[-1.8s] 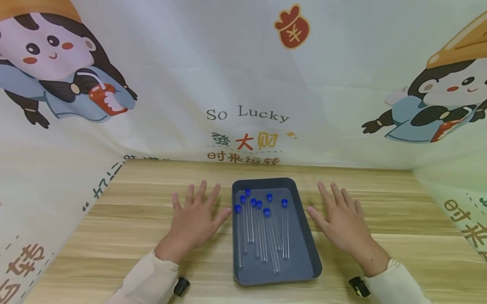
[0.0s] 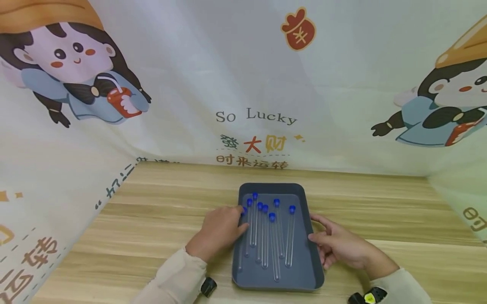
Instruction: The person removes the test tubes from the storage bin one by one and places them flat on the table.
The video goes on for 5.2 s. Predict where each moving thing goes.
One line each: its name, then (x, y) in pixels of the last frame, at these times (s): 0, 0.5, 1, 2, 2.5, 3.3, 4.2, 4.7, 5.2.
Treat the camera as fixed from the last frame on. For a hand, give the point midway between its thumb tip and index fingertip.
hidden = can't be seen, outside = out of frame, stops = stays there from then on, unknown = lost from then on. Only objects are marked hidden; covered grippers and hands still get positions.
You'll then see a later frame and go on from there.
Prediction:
clear test tube with blue cap: (242, 241) (242, 241) (243, 240) (246, 241) (246, 244) (246, 244) (249, 245) (251, 237) (252, 232)
left hand: (241, 214) (239, 219) (241, 217) (242, 223) (242, 228) (241, 229) (244, 229) (246, 223) (247, 218)

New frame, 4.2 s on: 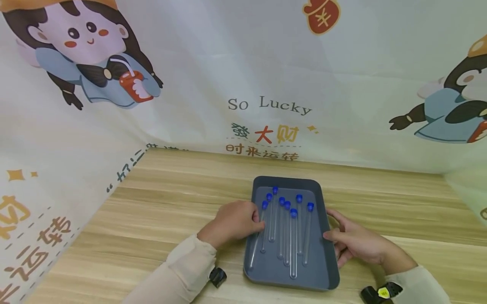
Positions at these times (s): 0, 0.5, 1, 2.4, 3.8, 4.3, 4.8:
clear test tube with blue cap: (258, 236) (260, 228) (262, 223) (251, 218) (248, 224) (244, 226) (244, 227)
left hand: (252, 220) (255, 214) (256, 209) (247, 199) (241, 208) (237, 210) (236, 211)

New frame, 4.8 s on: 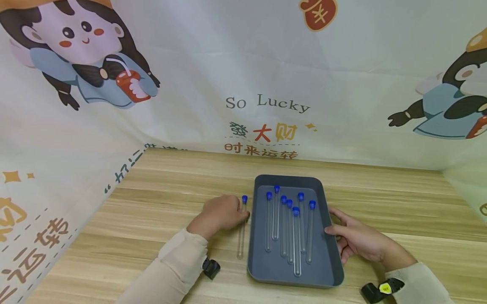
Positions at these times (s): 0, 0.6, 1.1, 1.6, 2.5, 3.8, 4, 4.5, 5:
left hand: (235, 210) (237, 202) (244, 196) (253, 201) (264, 216) (261, 228) (261, 229) (260, 231) (260, 233)

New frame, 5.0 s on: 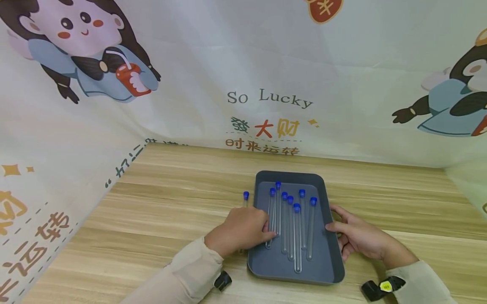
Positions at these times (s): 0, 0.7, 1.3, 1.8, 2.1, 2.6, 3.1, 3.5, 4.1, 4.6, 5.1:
clear test tube with blue cap: (270, 218) (269, 219) (271, 219) (271, 216) (271, 217) (269, 218) (269, 216) (271, 216) (266, 215) (252, 221) (243, 214)
left hand: (260, 230) (259, 231) (259, 229) (259, 227) (257, 226) (257, 226) (256, 223) (257, 224) (250, 225) (237, 231) (230, 225)

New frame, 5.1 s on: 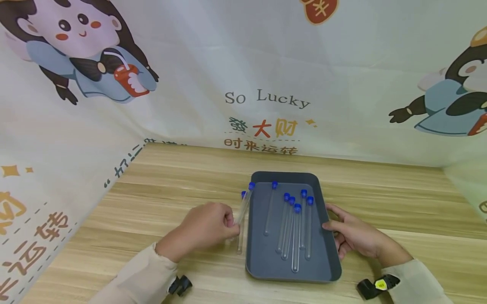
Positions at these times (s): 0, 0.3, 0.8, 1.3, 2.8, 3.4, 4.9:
left hand: (228, 224) (223, 220) (221, 220) (223, 220) (239, 211) (259, 215) (258, 222)

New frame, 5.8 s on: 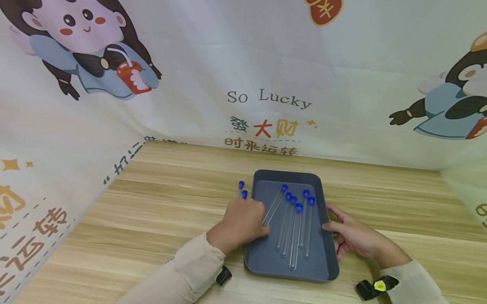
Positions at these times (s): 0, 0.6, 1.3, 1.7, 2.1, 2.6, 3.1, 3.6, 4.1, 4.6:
clear test tube with blue cap: (272, 210) (272, 207) (262, 190) (254, 188) (245, 191) (234, 193) (228, 196) (227, 202) stops
left hand: (256, 221) (255, 217) (246, 203) (239, 200) (231, 204) (220, 205) (214, 208) (213, 213) stops

